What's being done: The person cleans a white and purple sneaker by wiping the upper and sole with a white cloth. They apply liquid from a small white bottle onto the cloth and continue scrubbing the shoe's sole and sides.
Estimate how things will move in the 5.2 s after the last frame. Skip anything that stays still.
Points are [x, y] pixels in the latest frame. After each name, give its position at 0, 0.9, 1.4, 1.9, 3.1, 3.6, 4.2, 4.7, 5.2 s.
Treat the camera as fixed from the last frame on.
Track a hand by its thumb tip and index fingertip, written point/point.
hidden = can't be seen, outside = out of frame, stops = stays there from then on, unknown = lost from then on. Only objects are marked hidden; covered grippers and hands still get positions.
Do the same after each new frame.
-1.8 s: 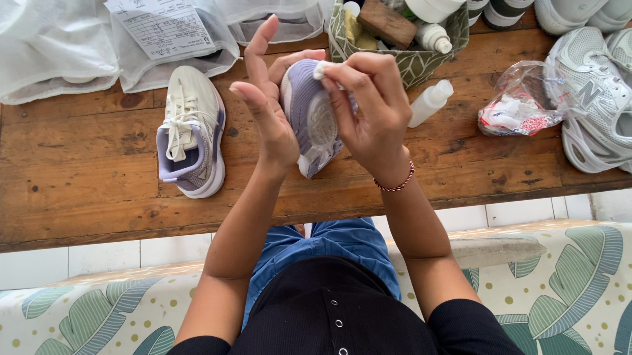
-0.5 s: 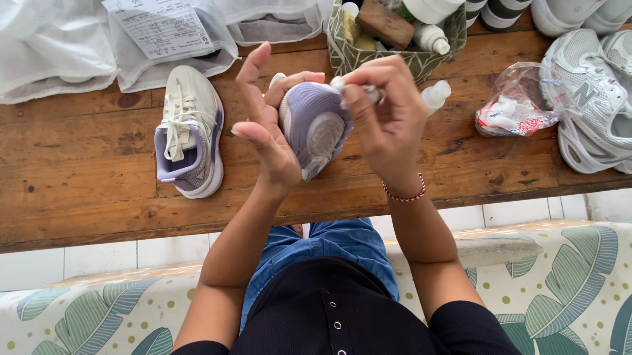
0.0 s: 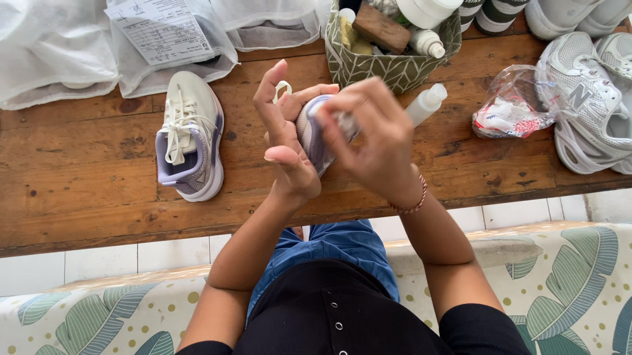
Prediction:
white and purple sneaker: [316, 133] [323, 140] [319, 131] [322, 114] [314, 117] [313, 123] [308, 135] [310, 135] [301, 130]
small white cloth: [331, 118] [324, 108] [320, 102] [310, 133] [311, 127] [324, 117] [336, 117] [348, 100] [314, 116]
left hand: [276, 159]/[283, 67] [295, 153]/[293, 63] [270, 147]/[288, 56] [256, 141]/[285, 46] [237, 134]/[317, 75] [238, 147]/[321, 80] [247, 165]/[320, 97] [230, 153]/[306, 97] [233, 149]/[306, 96]
right hand: [322, 108]/[329, 104] [317, 106]/[320, 106] [325, 104]/[328, 101] [325, 141]/[312, 129] [311, 138]/[310, 131] [324, 118]/[327, 114] [315, 111]/[319, 112] [344, 102]/[344, 100] [308, 117]/[314, 115]

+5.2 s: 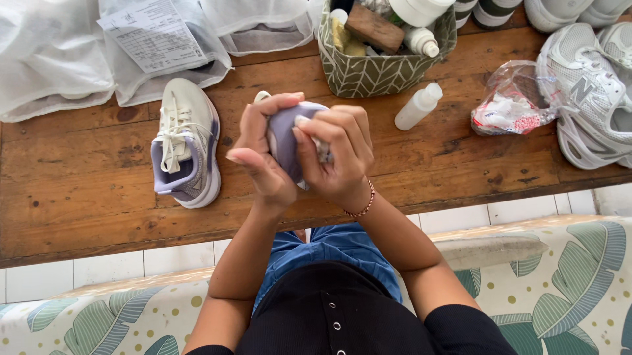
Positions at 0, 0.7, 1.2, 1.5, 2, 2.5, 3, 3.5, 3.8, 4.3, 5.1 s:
white and purple sneaker: [291, 140] [291, 142] [295, 140] [297, 144] [299, 148] [293, 154] [293, 145] [295, 143] [294, 140] [295, 139] [307, 122]
small white cloth: [304, 124] [316, 116] [324, 109] [353, 113] [361, 122] [306, 128] [356, 138] [321, 132] [351, 118] [337, 139] [306, 135]
left hand: [221, 162]/[296, 104] [205, 150]/[282, 98] [213, 141]/[289, 98] [213, 138]/[289, 102] [216, 139]/[295, 111] [222, 154]/[302, 122] [206, 134]/[281, 107] [218, 130]/[290, 103] [210, 122]/[283, 98] [220, 128]/[286, 97] [234, 124]/[305, 85]
right hand: [298, 126]/[304, 124] [313, 118]/[316, 116] [321, 116]/[324, 115] [367, 105]/[364, 104] [365, 121]/[367, 118] [306, 134]/[306, 135] [356, 141]/[357, 138] [322, 130]/[324, 139] [349, 118]/[358, 126] [322, 129]/[329, 134] [312, 141]/[301, 151]

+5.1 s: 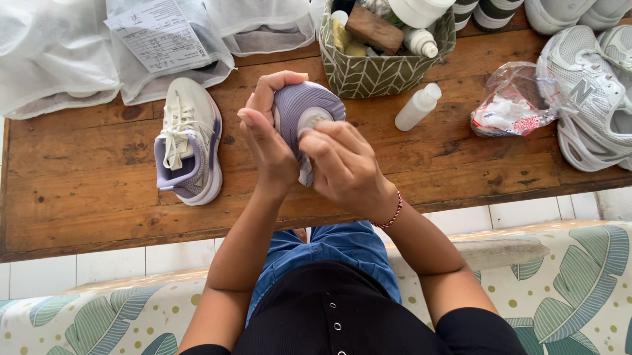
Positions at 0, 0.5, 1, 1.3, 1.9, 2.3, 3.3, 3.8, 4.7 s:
small white cloth: [305, 133] [310, 128] [327, 122] [321, 138] [319, 133] [312, 150] [312, 123] [300, 138] [317, 113]
left hand: [234, 121]/[305, 85] [251, 95]/[314, 76] [245, 90]/[310, 73] [247, 92]/[306, 70] [253, 120]/[301, 81] [236, 105]/[295, 75] [235, 98]/[297, 73] [230, 95]/[293, 74] [233, 92]/[294, 75]
right hand: [311, 139]/[300, 149] [318, 144]/[310, 146] [315, 120]/[327, 110] [309, 132]/[319, 125] [303, 123]/[331, 127] [305, 146]/[321, 158] [304, 126]/[319, 144] [300, 144]/[313, 156] [318, 119]/[326, 133]

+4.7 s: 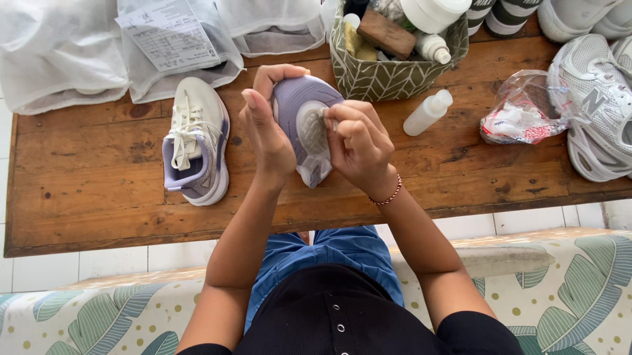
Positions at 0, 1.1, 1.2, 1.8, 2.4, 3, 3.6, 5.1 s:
white and purple sneaker: [306, 125] [305, 121] [305, 122] [307, 123] [306, 116] [297, 111] [298, 112] [295, 118]
small white cloth: [327, 118] [330, 132] [324, 114] [323, 120] [308, 138] [298, 130] hidden [329, 112]
left hand: [245, 97]/[305, 79] [236, 89]/[297, 74] [240, 91]/[298, 75] [245, 91]/[304, 76] [237, 83]/[293, 69] [233, 64]/[285, 59] [241, 70]/[295, 62] [231, 71]/[281, 61]
right hand: [328, 125]/[335, 138] [325, 125]/[336, 144] [324, 121]/[329, 137] [330, 126]/[331, 141] [318, 142]/[319, 154] [306, 147]/[304, 149] [310, 128]/[310, 138] [332, 110]/[347, 119]

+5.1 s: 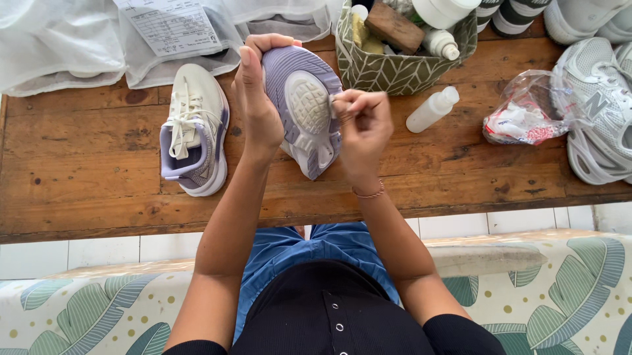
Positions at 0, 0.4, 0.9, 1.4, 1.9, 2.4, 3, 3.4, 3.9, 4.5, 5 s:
white and purple sneaker: [304, 106] [303, 108] [308, 106] [313, 104] [315, 102] [314, 103] [306, 103] [309, 104] [311, 103] [315, 101] [308, 102]
small white cloth: [337, 104] [338, 119] [312, 139] [316, 138] [315, 134] [335, 138] [333, 97] [338, 129] [328, 145] [338, 128] [335, 127]
left hand: [241, 54]/[291, 47] [241, 54]/[291, 46] [250, 60]/[295, 51] [256, 54]/[299, 48] [264, 53]/[304, 47] [260, 47]/[299, 42] [250, 53]/[288, 43] [252, 49]/[293, 39] [254, 48]/[295, 41] [264, 46]/[301, 40] [254, 49]/[292, 41]
right hand: [340, 101]/[355, 112] [337, 116]/[336, 112] [306, 132]/[305, 128] [314, 132]/[309, 129] [324, 135]/[313, 135] [331, 135]/[330, 131] [333, 91]/[325, 92] [335, 121]/[332, 121] [326, 140]/[321, 141] [337, 124]/[334, 122] [332, 123]/[332, 123]

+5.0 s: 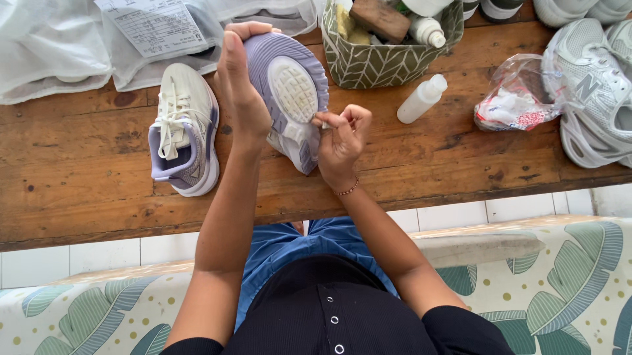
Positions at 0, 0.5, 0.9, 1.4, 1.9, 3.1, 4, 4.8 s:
white and purple sneaker: [290, 97] [290, 99] [288, 99] [286, 105] [267, 118] [295, 113] stops
small white cloth: [323, 122] [327, 129] [325, 142] [351, 144] [373, 140] [378, 128] [359, 153] [347, 155]
left hand: [230, 45]/[271, 36] [226, 43]/[269, 35] [223, 41]/[268, 35] [242, 48]/[262, 40] [193, 95]/[187, 79] [246, 134]/[234, 119] [364, 157]/[355, 139] [350, 148]/[348, 123]
right hand: [320, 118]/[320, 118] [315, 127]/[315, 124] [319, 140]/[316, 142] [363, 138]/[357, 135] [377, 144]/[376, 134] [385, 128]/[384, 117] [381, 146]/[373, 147] [369, 144]/[379, 127]

